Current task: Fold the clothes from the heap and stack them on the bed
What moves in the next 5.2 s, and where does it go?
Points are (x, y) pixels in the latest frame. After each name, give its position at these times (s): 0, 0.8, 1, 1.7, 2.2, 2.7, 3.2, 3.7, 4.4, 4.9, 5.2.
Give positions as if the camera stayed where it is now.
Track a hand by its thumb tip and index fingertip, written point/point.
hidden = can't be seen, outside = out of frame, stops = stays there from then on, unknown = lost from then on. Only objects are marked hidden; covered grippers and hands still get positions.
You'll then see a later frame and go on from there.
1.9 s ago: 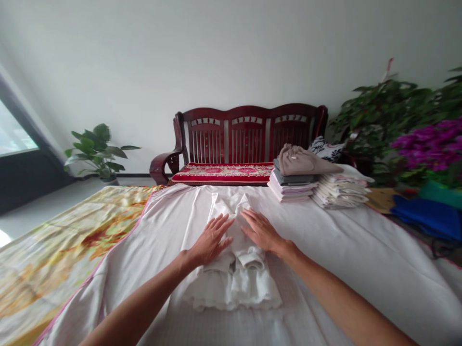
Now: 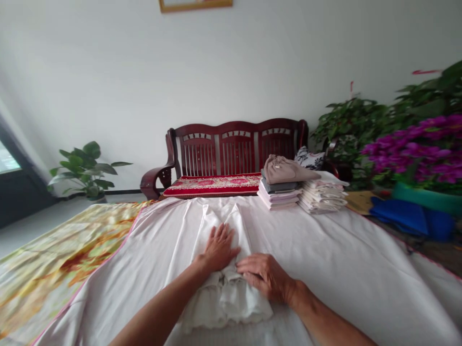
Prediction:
left hand: (239, 247)/(233, 231) (245, 235)/(244, 223) (245, 235)/(245, 223) (225, 310)/(224, 270) (228, 314)/(228, 272) (188, 285)/(200, 269) (184, 295)/(201, 281) (188, 289)/(203, 284) (194, 293)/(204, 284) (192, 285)/(203, 283) (191, 291)/(206, 281)
right hand: (243, 274)/(236, 275) (247, 263)/(244, 257) (247, 268)/(250, 279) (225, 254)/(217, 254) (202, 263)/(193, 252) (229, 246)/(221, 239) (261, 274)/(242, 267) (255, 276)/(237, 273) stops

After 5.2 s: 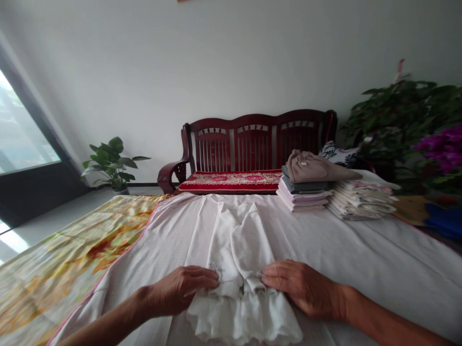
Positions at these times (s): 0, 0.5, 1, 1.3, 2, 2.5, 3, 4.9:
white ruffled child's top: (240, 264) (240, 264) (238, 238) (238, 236) (240, 234) (239, 234) (239, 233) (238, 214)
left hand: (206, 298)/(223, 288) (213, 297)/(223, 287) (213, 239)/(210, 252) (212, 238)/(211, 246) (241, 272)/(246, 243) (228, 263)/(240, 241) (212, 254)/(223, 238) (227, 203)/(223, 207)
right hand: (283, 293)/(260, 284) (273, 292)/(262, 285) (267, 235)/(264, 244) (267, 234)/(265, 243) (272, 230)/(272, 226) (250, 258)/(247, 235) (276, 264)/(251, 238) (256, 207)/(258, 210)

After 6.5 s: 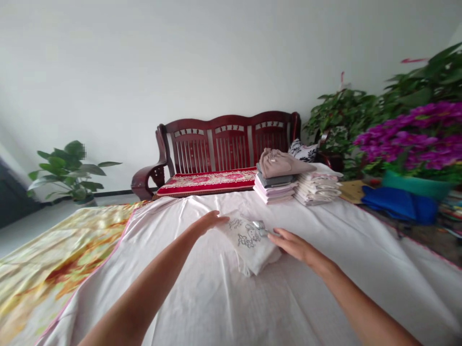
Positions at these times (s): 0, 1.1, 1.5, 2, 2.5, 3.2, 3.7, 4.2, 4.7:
white ruffled child's top: (248, 241) (224, 232) (222, 231) (223, 232) (222, 233) (221, 233) (216, 235) (220, 235) (223, 237)
left hand: (229, 219)/(224, 215) (207, 228)/(202, 225) (202, 240)/(195, 222) (198, 249)/(208, 244) (202, 243)/(206, 244) (220, 240)/(219, 222) (206, 223)/(205, 225) unknown

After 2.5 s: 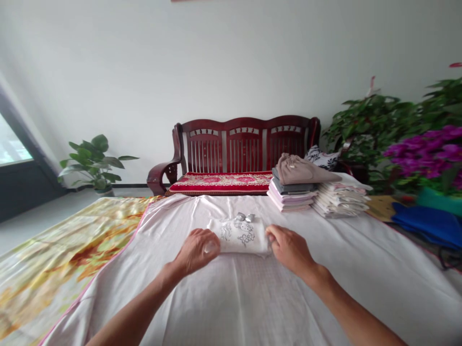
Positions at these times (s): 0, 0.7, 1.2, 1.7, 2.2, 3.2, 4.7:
white ruffled child's top: (238, 236) (236, 237) (230, 237) (232, 238) (235, 241) (300, 221) (303, 221)
left hand: (215, 244)/(219, 246) (233, 243)/(233, 225) (219, 224)/(218, 225) unknown
right hand: (277, 238)/(267, 236) (245, 237)/(243, 219) (244, 237)/(244, 219) (248, 237)/(258, 219) (255, 244)/(264, 219) (324, 217)/(319, 207) (298, 252)/(289, 251)

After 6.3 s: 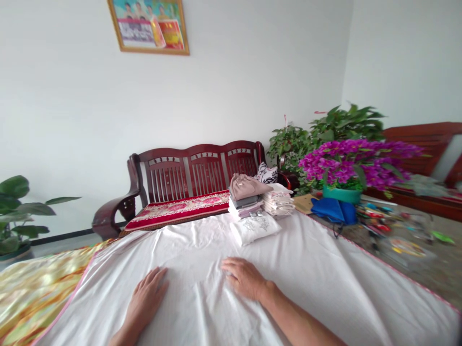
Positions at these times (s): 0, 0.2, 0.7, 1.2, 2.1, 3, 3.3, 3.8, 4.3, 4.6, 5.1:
left hand: (163, 281)/(165, 270) (155, 283)/(157, 272) (152, 286)/(154, 273) (152, 290)/(153, 275) (152, 285)/(155, 274) (155, 273)/(154, 263) stops
right hand: (231, 278)/(219, 269) (232, 278)/(219, 270) (232, 277)/(219, 269) (233, 278)/(219, 269) (234, 277)/(220, 268) (234, 277)/(221, 270) (234, 277)/(220, 269) (234, 277)/(220, 268) (242, 227)/(233, 218) (251, 195)/(242, 186) (250, 192)/(245, 187)

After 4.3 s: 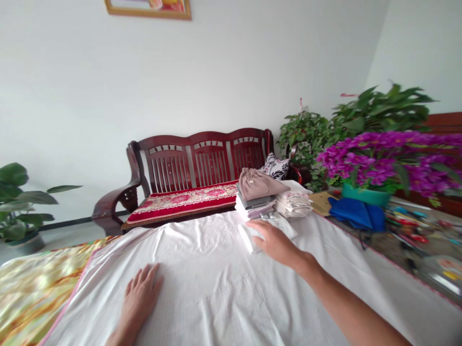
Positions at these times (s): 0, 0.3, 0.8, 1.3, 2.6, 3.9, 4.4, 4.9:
brown child's pants: (258, 185) (258, 185) (257, 183) (262, 173) (208, 285) (219, 286) (252, 278) (228, 269)
left hand: (158, 278)/(156, 265) (158, 278)/(156, 265) (158, 278)/(157, 265) (158, 276)/(158, 265) (176, 269)/(179, 264) (220, 269)/(224, 267) (212, 300)/(219, 274) (157, 252)/(157, 251)
right hand: (256, 237)/(244, 225) (265, 196)/(254, 185) (263, 192)/(256, 186) (272, 166)/(267, 159) (233, 276)/(221, 279) (242, 266)/(233, 248) (297, 241)/(288, 239) (286, 247)/(283, 242)

